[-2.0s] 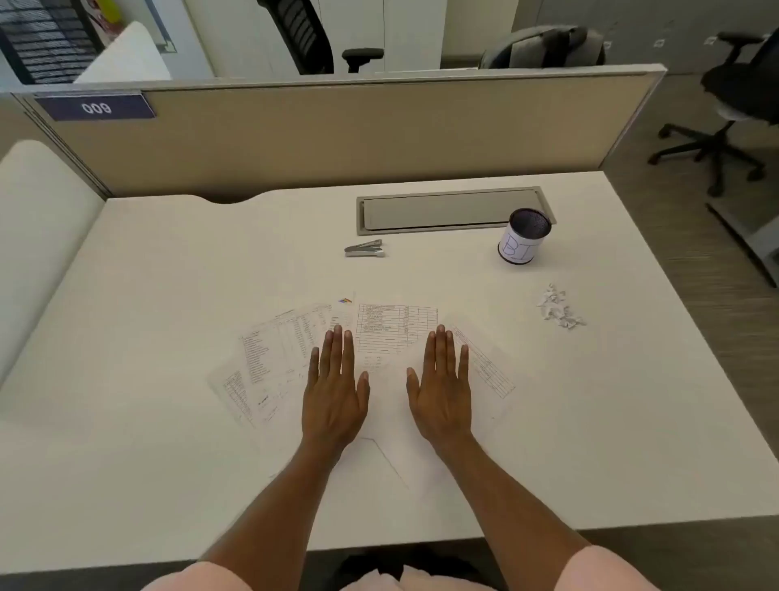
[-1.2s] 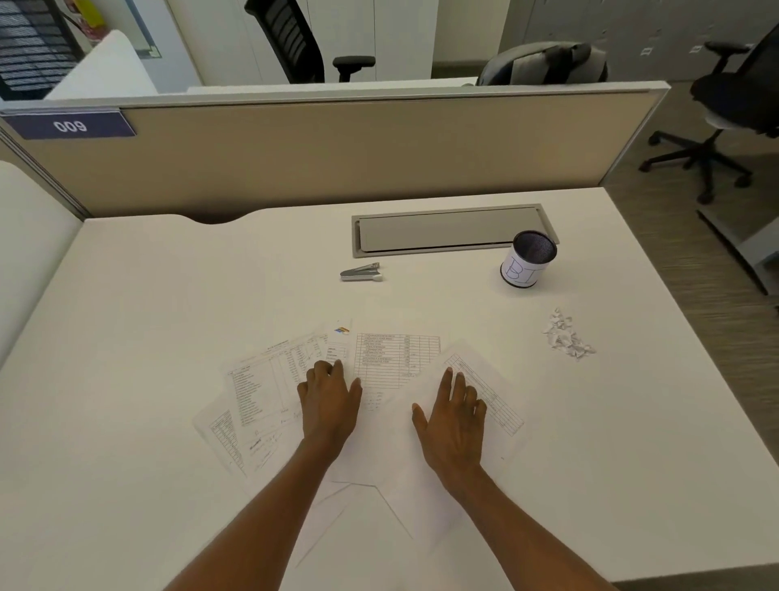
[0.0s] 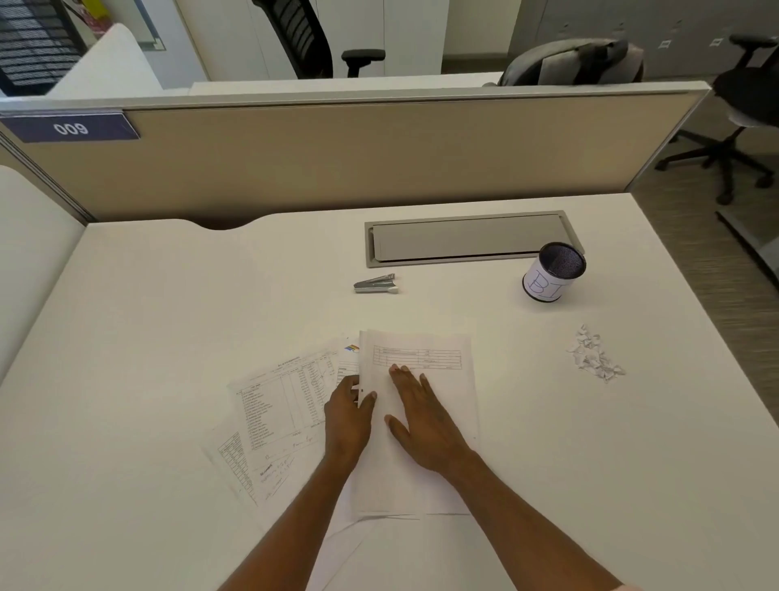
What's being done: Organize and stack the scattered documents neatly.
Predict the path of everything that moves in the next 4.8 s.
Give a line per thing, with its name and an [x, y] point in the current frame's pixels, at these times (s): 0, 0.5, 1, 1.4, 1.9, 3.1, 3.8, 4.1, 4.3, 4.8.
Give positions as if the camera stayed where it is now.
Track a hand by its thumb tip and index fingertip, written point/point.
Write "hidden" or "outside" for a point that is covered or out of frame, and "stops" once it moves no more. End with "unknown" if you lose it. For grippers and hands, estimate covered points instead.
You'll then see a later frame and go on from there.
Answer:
stack of printed documents: [416, 423] [410, 410] [434, 423] [485, 444] [492, 448] [465, 479] [418, 458] stops
form with a colorful logo: [349, 359] [349, 359] [349, 359] [349, 359] [388, 415] [382, 423] [414, 442] [419, 442] stops
sheet with a printed table: [292, 414] [292, 414] [292, 414] [292, 414] [292, 414] [292, 414] [292, 414] [292, 414] [292, 414] [308, 450]
left hand: [371, 391]/[364, 379] [361, 391]/[359, 380] [375, 404]/[373, 390] [369, 421]/[322, 395] [357, 422]/[330, 405] [332, 434]/[334, 426] [338, 450]/[316, 431] [295, 453]/[226, 453] [303, 450]/[221, 451] [305, 452]/[251, 451]
right hand: [389, 411]/[395, 368] [454, 381]/[489, 348] [475, 426]/[471, 415] [521, 454]/[518, 442] [531, 463]/[527, 452] [444, 448]/[443, 440] [452, 452]/[451, 439] stops

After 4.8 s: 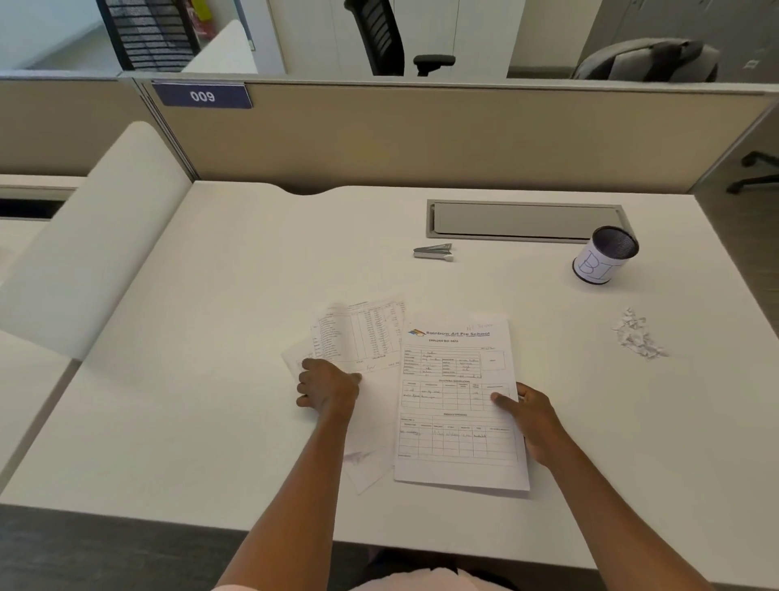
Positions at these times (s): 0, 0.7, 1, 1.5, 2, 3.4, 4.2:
stack of printed documents: [459, 400] [457, 395] [449, 387] [472, 409] [438, 389] [426, 386] [464, 380]
form with a colorful logo: [459, 398] [457, 394] [450, 386] [476, 421] hidden hidden hidden
sheet with a printed table: [368, 369] [354, 347] [316, 318] [409, 365] [437, 376] [418, 374] [460, 374]
lined form sheets: [301, 371] [301, 371] [301, 371] [301, 371] [301, 371] [346, 380] [335, 341]
left hand: [360, 380]/[315, 372] [306, 348]/[303, 338] [257, 329]/[254, 318] [362, 376]/[366, 368] [381, 387]/[386, 378] [324, 350]/[339, 362] [286, 351]/[287, 336]
right hand: [492, 396]/[491, 389] [490, 394]/[488, 385] [482, 384]/[480, 373] [467, 376]/[466, 370] [465, 378]/[467, 372] [450, 372]/[448, 361] [493, 382]/[494, 370]

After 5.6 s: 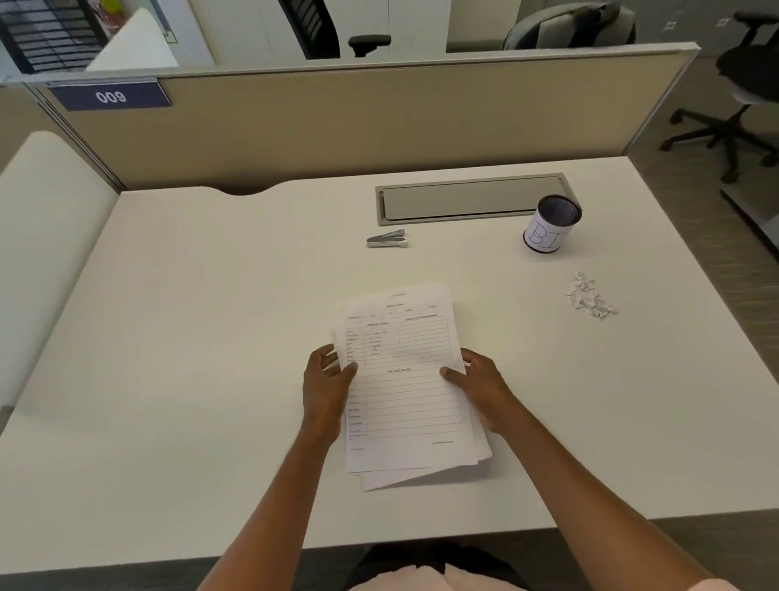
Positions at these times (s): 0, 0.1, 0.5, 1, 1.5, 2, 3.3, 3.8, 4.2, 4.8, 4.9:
stack of printed documents: [404, 380] [400, 367] [400, 303] [415, 304] [415, 304] [412, 307] [405, 318] [413, 333] [413, 331] [399, 345] [403, 351]
left hand: [354, 366]/[338, 350] [355, 344]/[334, 340] [366, 302]/[370, 288] [383, 309]/[381, 283] [393, 312]/[386, 284] [390, 321]/[381, 299] [354, 321]/[358, 307] [363, 337]/[363, 324] [364, 336]/[362, 325] [355, 326]/[351, 327] [357, 323]/[354, 328]
right hand: [438, 369]/[436, 355] [438, 359]/[436, 341] [448, 315]/[448, 292] [449, 318]/[454, 294] [432, 322]/[441, 297] [426, 327]/[437, 306] [463, 319]/[464, 313] [464, 336]/[470, 323] [465, 334]/[468, 327] [456, 319]/[490, 264] [427, 334]/[436, 283]

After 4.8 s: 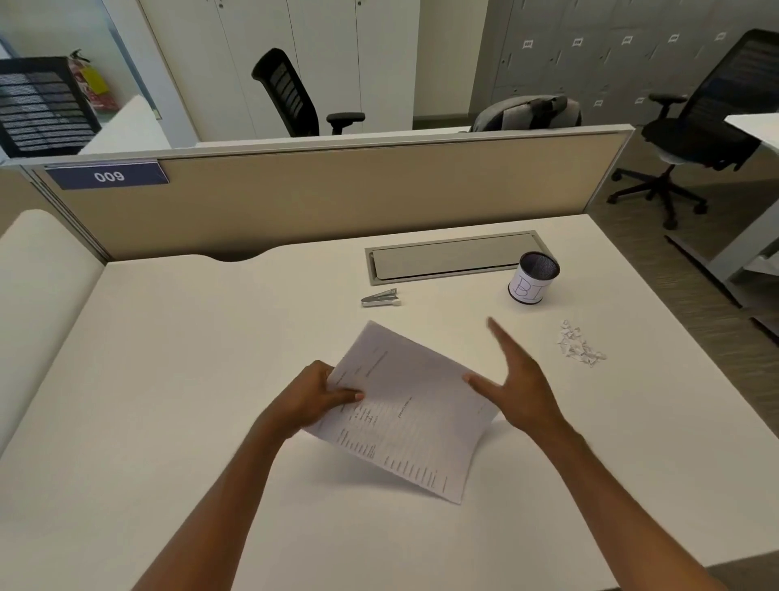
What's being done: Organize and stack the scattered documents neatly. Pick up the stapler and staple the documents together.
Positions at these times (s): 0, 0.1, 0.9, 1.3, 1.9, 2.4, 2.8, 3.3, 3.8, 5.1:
stack of printed documents: [408, 408] [412, 414] [396, 416] [389, 417] [394, 411] [391, 404] [393, 410] [409, 430] [415, 445] [413, 447]
small silver stapler: [380, 299] [380, 299] [380, 299] [380, 299] [377, 299] [381, 268] [393, 300] [410, 312] [418, 328] [417, 330]
left hand: [363, 391]/[358, 393] [365, 389]/[361, 394] [352, 361]/[362, 359] [351, 374]/[356, 376] [359, 368]/[367, 371] [353, 362]/[362, 365] [359, 360]/[371, 362] [376, 369]/[389, 371] [383, 380]/[397, 381] [384, 379]/[399, 382]
right hand: [463, 378]/[489, 323] [439, 396]/[440, 344] [428, 396]/[428, 388] [410, 328]/[413, 311] [393, 303]/[387, 295] [381, 281]/[380, 278] [381, 321]/[386, 305] [394, 338]/[399, 315] [401, 356]/[406, 333] [396, 352]/[404, 338]

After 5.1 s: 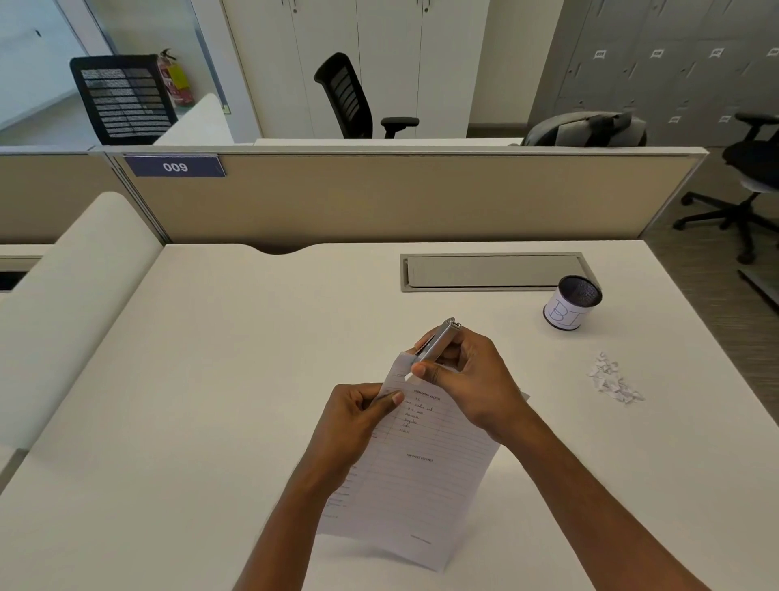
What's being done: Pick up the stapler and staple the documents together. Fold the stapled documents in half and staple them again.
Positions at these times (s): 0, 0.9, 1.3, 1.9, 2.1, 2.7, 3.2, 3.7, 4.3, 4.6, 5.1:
stack of printed documents: [416, 462] [415, 466] [415, 468] [416, 468] [417, 468] [420, 467] [421, 458] [406, 453] [398, 439] [398, 427] [403, 412]
small silver stapler: [435, 345] [435, 349] [437, 350] [437, 349] [439, 347] [446, 341] [499, 323] [494, 366] [451, 311] stops
left hand: [397, 389]/[411, 394] [397, 393]/[412, 398] [399, 394]/[413, 400] [399, 395]/[414, 400] [399, 395]/[414, 399] [400, 393]/[412, 397] [393, 394]/[406, 397] [368, 397]/[381, 401] [365, 390]/[375, 395] [366, 384]/[376, 389] [372, 369]/[380, 373]
right hand: [411, 365]/[420, 351] [412, 367]/[419, 354] [412, 368]/[421, 356] [416, 367]/[421, 356] [420, 368]/[424, 351] [425, 358]/[429, 343] [478, 331]/[481, 341] [489, 382]/[485, 384] [459, 321]/[451, 313] [452, 318]/[444, 311] [439, 307]/[441, 292]

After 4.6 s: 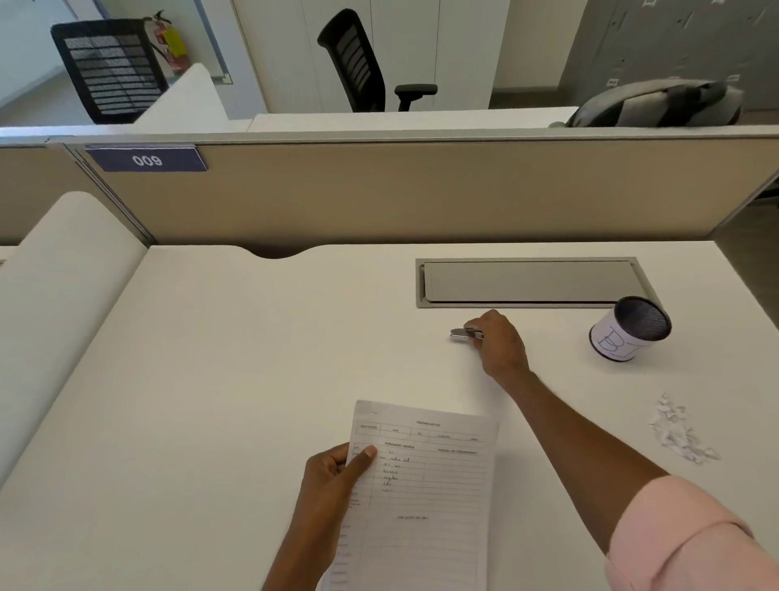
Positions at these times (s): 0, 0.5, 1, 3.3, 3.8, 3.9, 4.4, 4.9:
stack of printed documents: [413, 509] [419, 493] [431, 517] hidden outside outside outside [486, 517]
left hand: [373, 449]/[385, 454] [380, 432]/[390, 434] [393, 444]/[404, 446] unknown
right hand: [478, 344]/[467, 335] [463, 335]/[465, 315] [444, 402]/[442, 407] outside [536, 563]/[519, 574] [518, 547]/[506, 549] [478, 481]/[464, 458] [498, 432]/[487, 443]

